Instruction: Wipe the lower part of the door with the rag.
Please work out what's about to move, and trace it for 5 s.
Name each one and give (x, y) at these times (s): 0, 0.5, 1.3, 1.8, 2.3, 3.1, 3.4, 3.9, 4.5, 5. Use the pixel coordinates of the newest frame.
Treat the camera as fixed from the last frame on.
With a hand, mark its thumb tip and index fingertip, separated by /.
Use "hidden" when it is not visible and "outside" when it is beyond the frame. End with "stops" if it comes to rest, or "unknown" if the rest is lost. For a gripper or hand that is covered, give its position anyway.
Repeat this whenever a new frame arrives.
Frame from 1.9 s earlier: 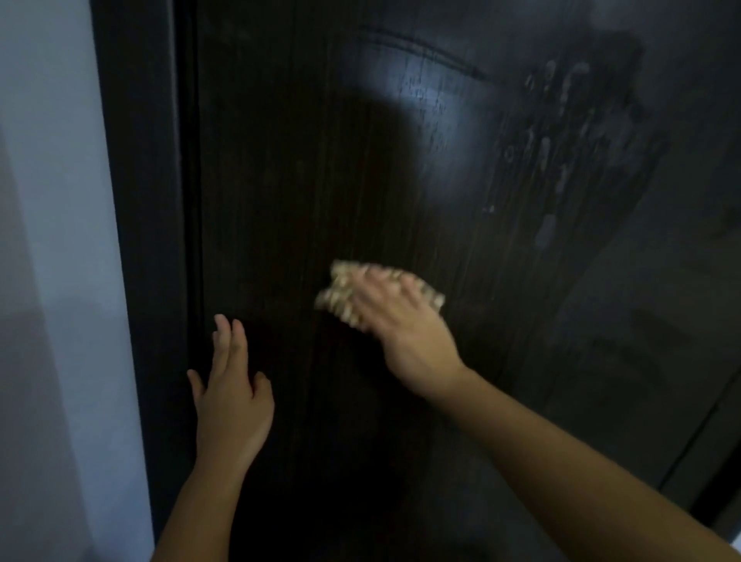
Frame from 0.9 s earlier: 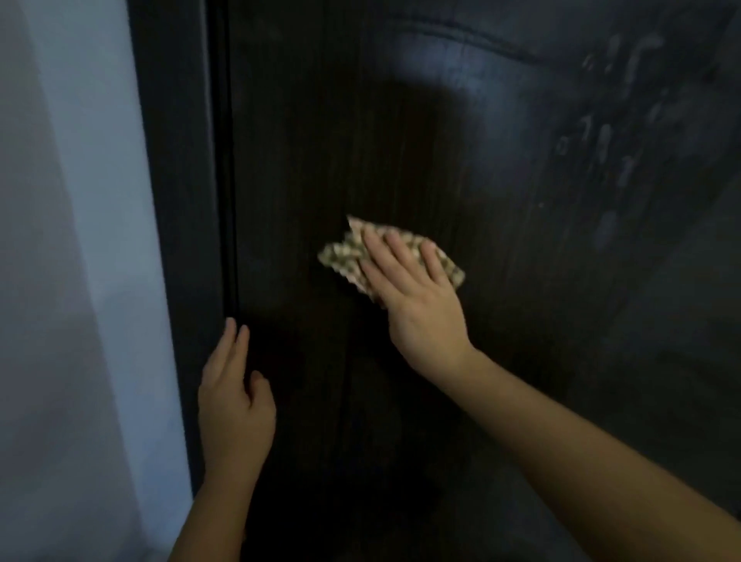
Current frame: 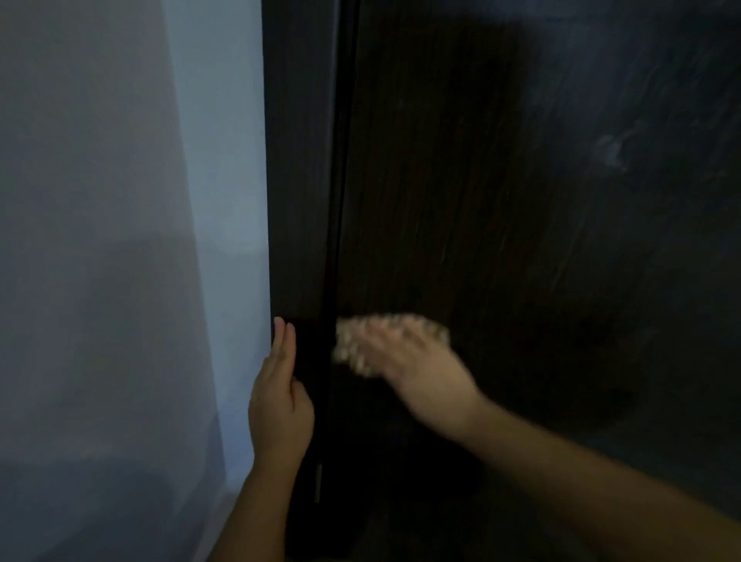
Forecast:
checkered rag: (384, 341) (404, 451) (401, 451) (372, 414) (369, 416) (367, 480) (367, 466) (392, 464) (442, 418) (504, 373)
left hand: (290, 379)/(285, 321) (329, 421)/(342, 386) (375, 438)/(371, 426) (383, 404)/(373, 391) (375, 402)/(362, 389) (365, 473)/(350, 461) (362, 463)/(352, 460) (382, 463)/(375, 459) (448, 415)/(443, 404) (510, 395)/(511, 386)
right hand: (396, 375)/(370, 341) (416, 465)/(383, 446) (426, 466)/(427, 448) (488, 459)/(482, 439) (520, 462)/(520, 447) (528, 474)/(519, 469) (558, 486)/(563, 513) (554, 486)/(559, 515) (554, 487)/(564, 519) (587, 446)/(690, 468)

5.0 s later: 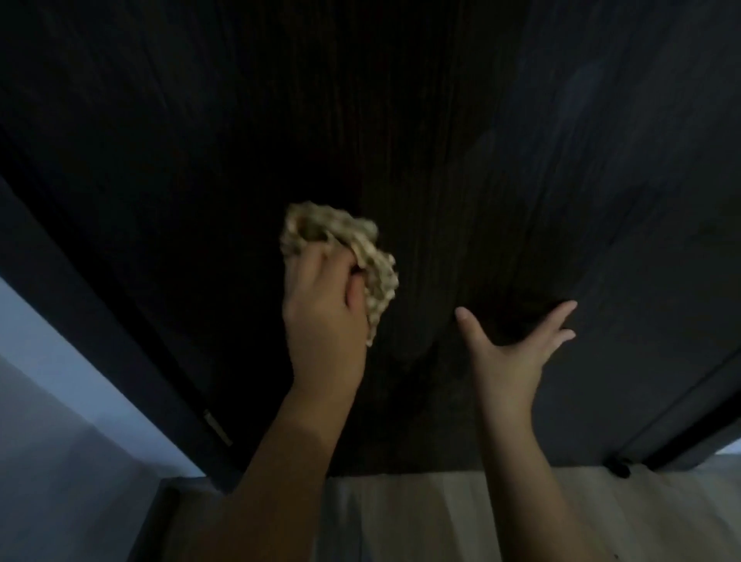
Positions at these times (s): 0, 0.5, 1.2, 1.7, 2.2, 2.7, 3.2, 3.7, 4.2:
checkered rag: (344, 255) (386, 335) (422, 341) (653, 289) (639, 114) (640, 80) (636, 319) (506, 416) (405, 472)
left hand: (356, 279)/(356, 268) (400, 359)/(407, 345) (414, 333)/(418, 312) (399, 330)/(390, 259) (357, 312)/(315, 213) (424, 230)/(388, 75) (407, 353)/(396, 273) (384, 397)/(384, 345) (387, 454)/(379, 446)
right hand: (461, 310)/(569, 300) (453, 318)/(564, 297) (462, 351)/(427, 358) (593, 315)/(626, 270) (495, 181)/(557, 103) (514, 183)/(550, 89) (529, 316)/(601, 288) (500, 408)/(502, 406) (434, 475)/(422, 470)

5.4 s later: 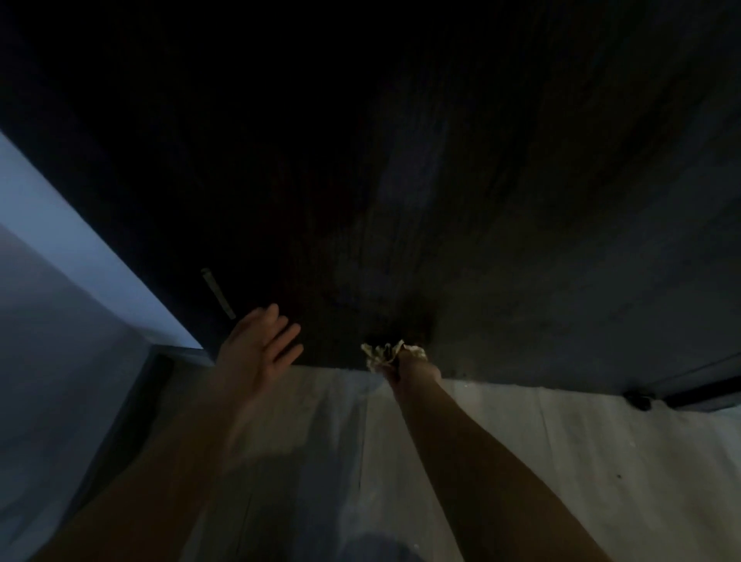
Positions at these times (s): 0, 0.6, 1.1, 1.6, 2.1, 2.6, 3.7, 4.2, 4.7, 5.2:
checkered rag: (393, 356) (327, 370) (352, 363) (353, 295) (354, 277) (453, 239) outside (617, 193) hidden hidden
left hand: (272, 308)/(276, 307) (313, 380)/(316, 376) (337, 365)/(347, 365) (329, 295)/(334, 294) (353, 263)/(330, 240) (432, 240)/(433, 236) outside (593, 184)/(604, 189) unknown
right hand: (397, 352)/(398, 350) (337, 376)/(335, 379) (359, 364)/(358, 365) (365, 302)/(361, 298) (371, 298)/(370, 274) (546, 316)/(542, 303) (616, 264)/(691, 183) (650, 256)/outside unknown

